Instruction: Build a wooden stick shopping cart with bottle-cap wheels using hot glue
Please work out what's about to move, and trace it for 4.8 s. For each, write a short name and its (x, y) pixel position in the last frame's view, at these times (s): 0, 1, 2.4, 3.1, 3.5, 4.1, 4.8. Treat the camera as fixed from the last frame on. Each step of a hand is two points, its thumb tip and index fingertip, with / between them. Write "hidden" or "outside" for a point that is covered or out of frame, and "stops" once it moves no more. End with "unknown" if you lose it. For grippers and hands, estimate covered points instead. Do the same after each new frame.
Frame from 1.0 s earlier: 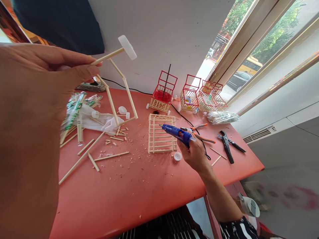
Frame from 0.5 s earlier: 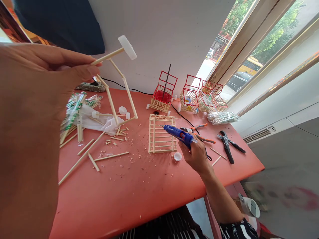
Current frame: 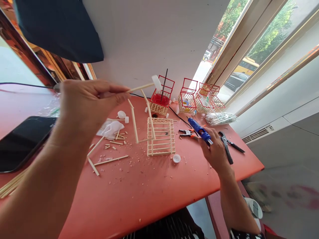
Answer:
stick axle frame with white bottle-cap wheels: (141, 106) (164, 118) stops
left hand: (130, 94)/(127, 88) (162, 115)/(164, 115) (162, 117)/(164, 118) stops
right hand: (200, 138)/(199, 128) (206, 141)/(205, 128) (163, 152)/(162, 148) (159, 154)/(160, 152) (161, 155)/(160, 153) (162, 154)/(161, 154) (192, 138)/(187, 135)

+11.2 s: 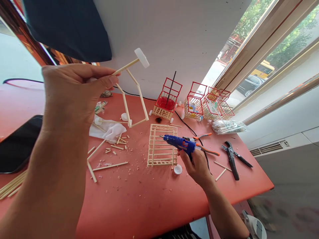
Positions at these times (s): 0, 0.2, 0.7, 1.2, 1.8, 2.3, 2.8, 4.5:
stick axle frame with white bottle-cap wheels: (129, 87) (129, 86) (128, 86) (127, 85) (127, 85) (126, 83) (124, 83) hidden
blue hot glue gun: (182, 144) (181, 144) (182, 144) (181, 144) (181, 145) (182, 144) (183, 145) (203, 135)
left hand: (123, 80)/(115, 67) (124, 79)/(114, 66) (121, 80)/(113, 66) (123, 77)/(111, 64) (122, 77)/(110, 63) (118, 74)/(107, 61) (115, 75)/(107, 60) unknown
right hand: (181, 150)/(179, 155) (180, 151)/(179, 156) (180, 150)/(179, 155) (180, 151)/(180, 156) (180, 151)/(181, 156) (181, 150)/(182, 155) (182, 151)/(184, 157) (204, 147)/(203, 132)

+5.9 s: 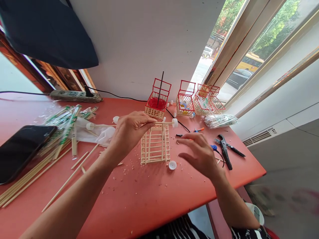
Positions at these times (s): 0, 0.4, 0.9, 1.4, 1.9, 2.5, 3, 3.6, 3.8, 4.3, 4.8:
left hand: (156, 123)/(159, 124) (155, 124)/(158, 125) (155, 125)/(157, 126) (155, 125)/(157, 127) (155, 125)/(157, 127) (152, 127)/(152, 119) unknown
right hand: (180, 152)/(178, 139) (159, 162)/(158, 152) (156, 163)/(156, 155) (157, 162)/(155, 157) (156, 161)/(154, 158) (156, 162)/(154, 158) (164, 152)/(163, 142) (160, 155)/(160, 141) (159, 155)/(159, 143) (159, 156)/(159, 145) (162, 153)/(160, 144)

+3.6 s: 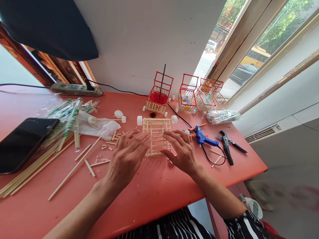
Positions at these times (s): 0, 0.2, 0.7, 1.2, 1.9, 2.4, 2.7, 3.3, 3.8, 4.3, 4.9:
left hand: (146, 147)/(154, 137) (145, 148)/(155, 139) (145, 148)/(153, 140) (145, 148)/(153, 141) (151, 155)/(158, 151) (157, 157)/(161, 155) (158, 155)/(161, 156) (156, 155)/(160, 158) (157, 154)/(160, 159) (157, 155)/(159, 159) (142, 144)/(148, 140)
right hand: (162, 149)/(162, 135) (161, 149)/(161, 137) (161, 150)/(161, 139) (164, 147)/(162, 138) (166, 147)/(159, 143) (169, 146)/(162, 142) (174, 142)/(168, 136) (161, 122)/(162, 121) (161, 121)/(163, 123) (162, 122)/(162, 121) (160, 153)/(159, 139)

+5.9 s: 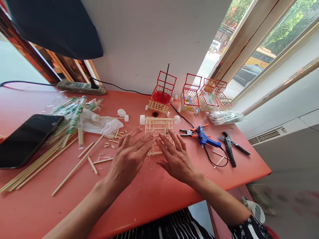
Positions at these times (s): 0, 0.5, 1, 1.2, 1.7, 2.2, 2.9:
blue hot glue gun: (204, 138) (204, 138) (204, 138) (204, 138) (203, 137) (211, 137) (198, 165)
left hand: (146, 146)/(156, 139) (145, 147)/(153, 143) (146, 151)/(155, 150) (147, 151)/(157, 152) (145, 150)/(158, 152) (144, 132)/(150, 129) (161, 117)/(162, 119)

